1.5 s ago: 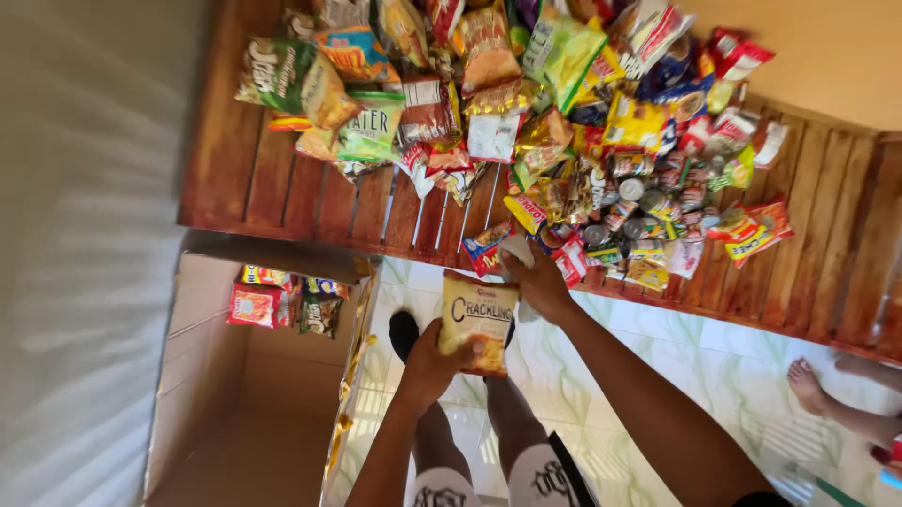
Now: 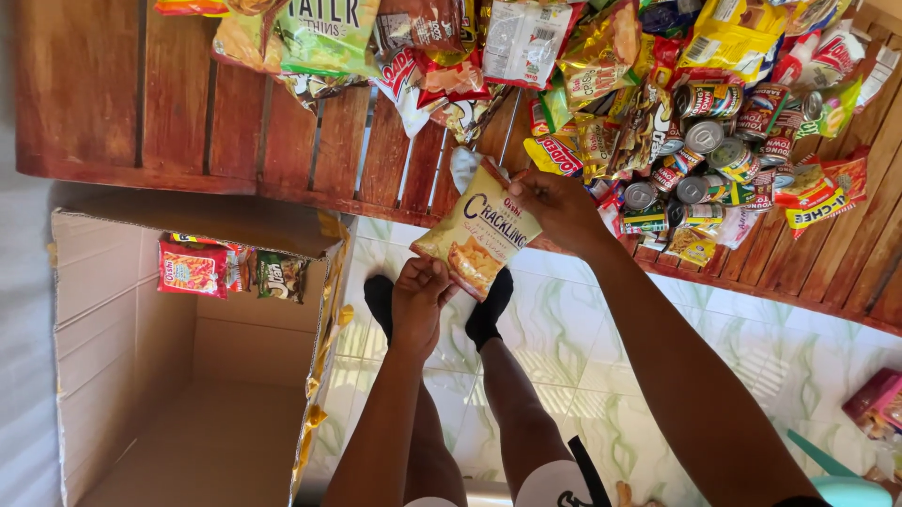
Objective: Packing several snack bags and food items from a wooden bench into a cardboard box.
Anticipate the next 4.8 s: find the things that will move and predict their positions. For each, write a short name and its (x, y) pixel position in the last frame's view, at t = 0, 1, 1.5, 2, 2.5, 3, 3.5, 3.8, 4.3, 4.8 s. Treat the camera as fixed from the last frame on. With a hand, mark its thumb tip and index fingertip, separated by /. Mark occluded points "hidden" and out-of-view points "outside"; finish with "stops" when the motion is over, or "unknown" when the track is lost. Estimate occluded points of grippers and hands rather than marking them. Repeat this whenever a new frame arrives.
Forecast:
cream Oishi Crackling bag: (479, 231) (262, 328) (23, 352) outside outside (132, 211) stops
green Tater Thins bag: (328, 28) (328, 28) (328, 28) (328, 28) (328, 28) (328, 28) (328, 28) (328, 28) outside (332, 135)
left hand: (442, 268)/(435, 267) (335, 306)/(328, 302) (172, 326)/(179, 318) (106, 246)/(132, 248) (81, 220)/(43, 226) (113, 231)/(93, 227) (134, 273)/(143, 267) (161, 260)/(178, 255) (249, 139)/(269, 139) (331, 181)/(338, 184)
right hand: (513, 189)/(508, 193) (286, 284)/(305, 278) (90, 297)/(90, 278) (121, 213)/(138, 216) (158, 195)/(166, 199) (161, 201)/(167, 201) (151, 272)/(155, 267) (201, 245)/(201, 240) (316, 34)/(356, 31) (372, 191)/(404, 214)

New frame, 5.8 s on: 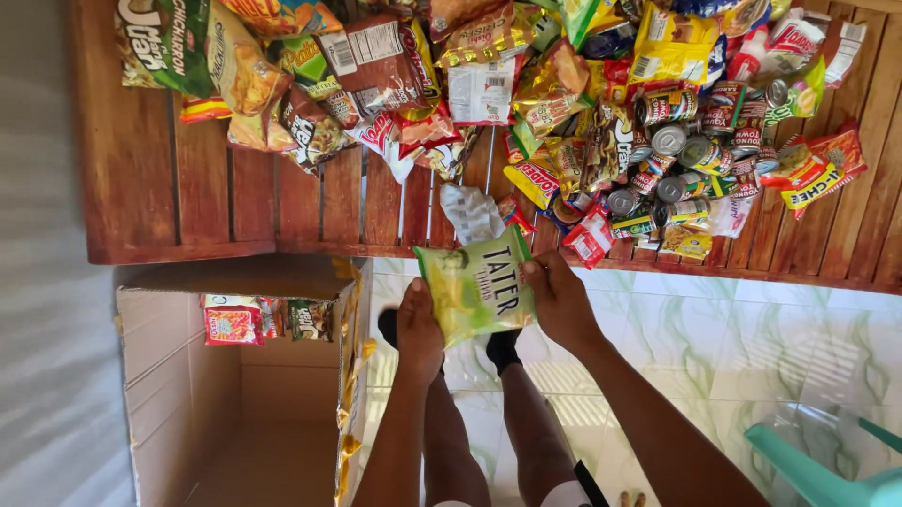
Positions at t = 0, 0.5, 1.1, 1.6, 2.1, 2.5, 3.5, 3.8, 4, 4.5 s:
green Tater Thins bag: (476, 286) (498, 304) (487, 298) (477, 251) (465, 248) (468, 224) (429, 247) (423, 256) (403, 270) (406, 276)
pale grey wiping cloth: (471, 214) (471, 214) (471, 214) (471, 214) (471, 214) (471, 214) (471, 214) (477, 208) (476, 202) (497, 207)
left hand: (417, 286)/(442, 281) (427, 292)/(441, 311) (415, 273)/(424, 276) (408, 230)/(416, 238) (390, 224)/(399, 229) (385, 235)/(418, 244) (440, 279)/(405, 239) (430, 285)/(412, 261) (412, 296)/(396, 271) (389, 280)/(393, 262)
right hand: (526, 269)/(528, 272) (558, 260)/(552, 263) (552, 242)/(550, 249) (527, 197)/(531, 206) (523, 170)/(520, 181) (527, 208)/(512, 228) (426, 257)/(438, 270) (486, 208)/(486, 198) (482, 247)/(465, 201) (520, 204)/(507, 181)

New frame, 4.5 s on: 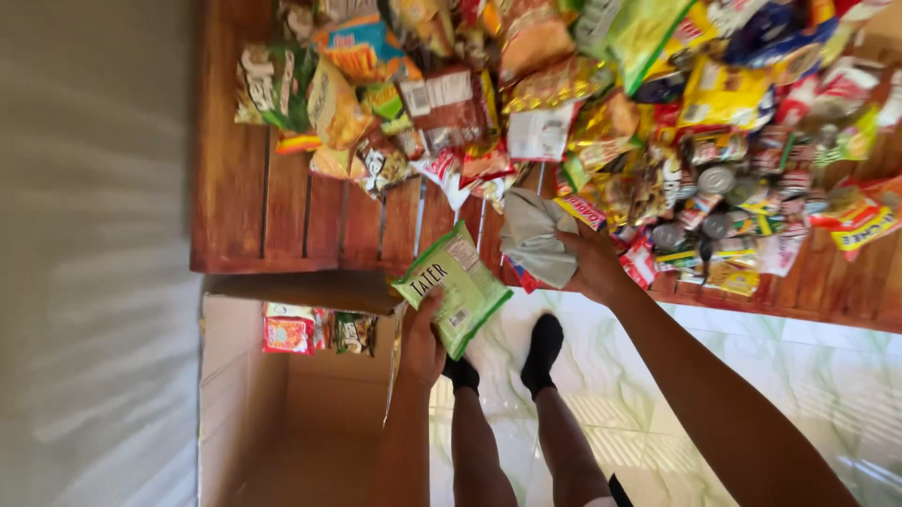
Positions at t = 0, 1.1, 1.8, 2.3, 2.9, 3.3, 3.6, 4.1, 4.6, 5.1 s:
green Tater Thins bag: (452, 289) (479, 392) (479, 329) (545, 377) (415, 241) (388, 258) (421, 322) (413, 304) (453, 299) (500, 334)
left hand: (435, 294)/(439, 278) (462, 383)/(489, 342) (508, 326)/(500, 260) (561, 429)/(562, 339) (310, 234)/(405, 193) (266, 258)/(366, 207) (350, 299)/(415, 234) (352, 285)/(407, 232) (300, 330)/(416, 255) (392, 347)/(378, 236)
right hand: (560, 233)/(549, 211) (487, 472)/(461, 376) outside/(457, 430) (506, 229)/(492, 165) (528, 438)/(463, 469) outside/(551, 470) (407, 437)/(373, 306) (451, 489)/(417, 355) (583, 178)/(522, 161) (522, 384)/(568, 262)

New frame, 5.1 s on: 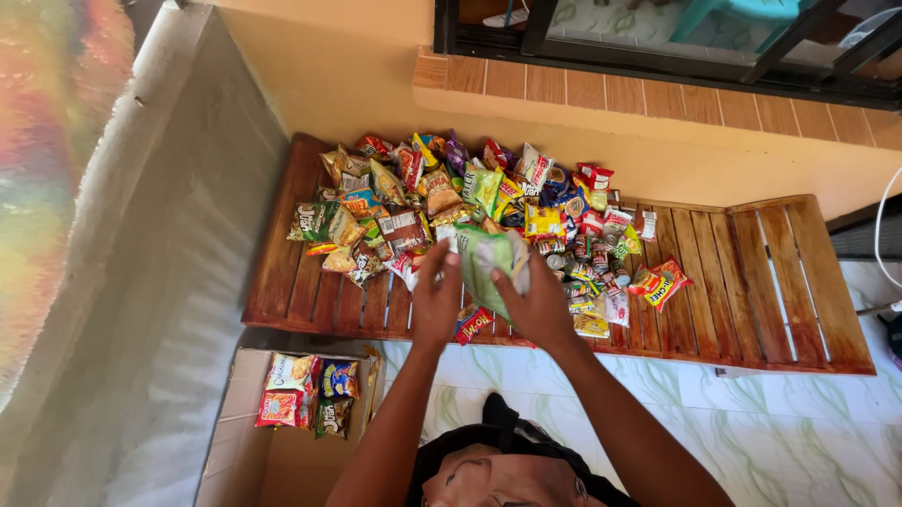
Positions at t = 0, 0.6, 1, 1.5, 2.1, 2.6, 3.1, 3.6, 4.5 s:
green Tater Thins bag: (486, 268) (474, 288) (476, 291) (449, 272) (452, 258) (463, 273) (494, 301) (465, 287) (449, 276)
pale grey wiping cloth: (505, 262) (505, 248) (496, 234) (490, 298) (462, 300) (508, 249) (501, 238) (487, 278) (531, 281)
left hand: (452, 258)/(448, 241) (428, 254)/(467, 256) (425, 256)/(472, 255) (382, 248)/(434, 242) (391, 240)/(440, 231) (403, 239)/(460, 234) (498, 291)/(492, 256) (452, 272)/(466, 269) (433, 265)/(446, 260)
right hand: (492, 274)/(508, 244) (501, 265)/(504, 232) (492, 241)/(494, 222) (480, 324)/(445, 309) (475, 313)/(453, 287) (501, 254)/(499, 229) (491, 238)/(496, 232) (487, 283)/(479, 261) (550, 257)/(535, 267)

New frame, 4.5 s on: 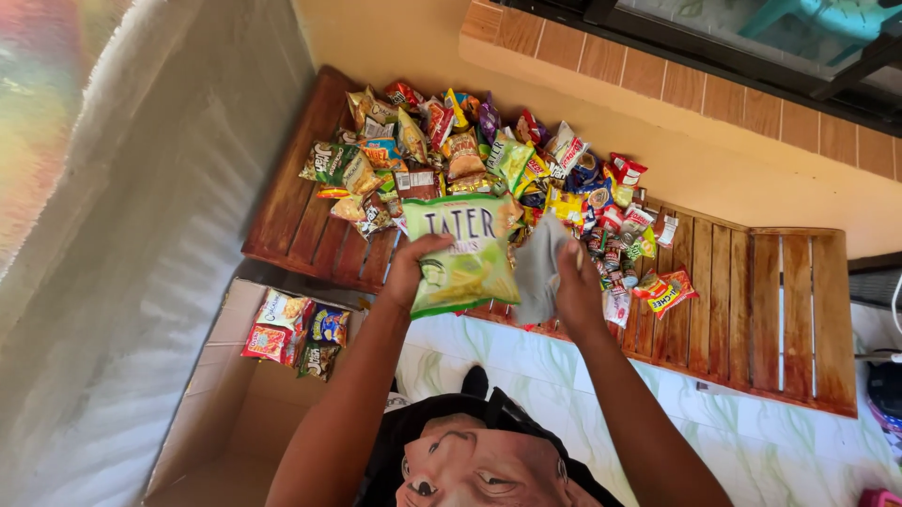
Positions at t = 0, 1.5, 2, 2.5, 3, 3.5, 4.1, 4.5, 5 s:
green Tater Thins bag: (459, 253) (524, 292) (489, 309) (469, 359) (486, 356) (451, 346) (372, 375) (322, 366) (317, 312)
pale grey wiping cloth: (540, 268) (542, 247) (551, 313) (516, 332) (499, 305) stops
left hand: (445, 240)/(459, 237) (532, 299)/(508, 239) (492, 295)/(471, 273) (461, 344)/(460, 348) (456, 331)/(465, 328) (429, 367)/(427, 366) (383, 394)/(354, 368) (320, 367)/(328, 368) (316, 315)/(316, 317)
right hand: (568, 248)/(550, 256) (517, 253)/(533, 246) (562, 265)/(556, 291) (513, 325)/(525, 315) (503, 337)/(507, 340) (473, 328)/(478, 330) (374, 358)/(379, 357) (340, 341)/(350, 332) (338, 311)/(347, 305)

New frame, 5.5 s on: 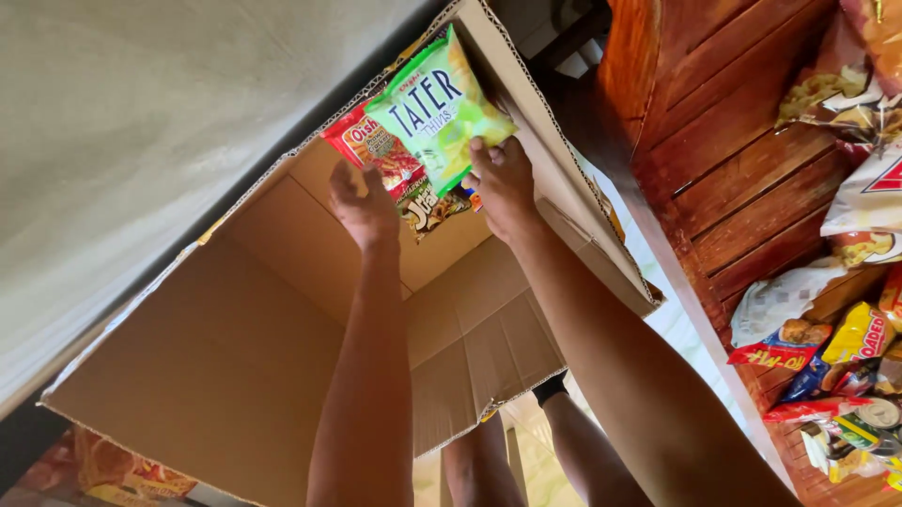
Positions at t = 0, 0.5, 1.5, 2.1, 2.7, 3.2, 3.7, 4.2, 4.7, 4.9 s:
green Tater Thins bag: (438, 111) (370, 149) (371, 148) (369, 184) stops
pale grey wiping cloth: (782, 300) (782, 300) (782, 300) (782, 300) (782, 300) (782, 300) (794, 291) outside stops
white and red Loaded snack bag: (867, 193) (867, 193) (867, 193) (867, 193) (867, 193) (779, 179) (844, 245) (897, 338) (853, 367) (898, 376)
left hand: (372, 160)/(349, 154) (363, 166)/(357, 164) (324, 177)/(342, 163) (348, 239)/(360, 257) (756, 229)/(748, 224) (740, 215)/(739, 195) (743, 266)/(734, 239) (772, 308)/(759, 279) (746, 308)/(720, 311) (829, 346)/(778, 337)
right hand: (474, 137)/(478, 140) (415, 176)/(421, 174) (464, 117)/(455, 117) (468, 227)/(459, 225) (779, 257)/(768, 243) (776, 269)/(765, 259) (787, 301)/(783, 287) (849, 318)/(837, 287) (826, 355)/(810, 348) (835, 344)/(816, 346)

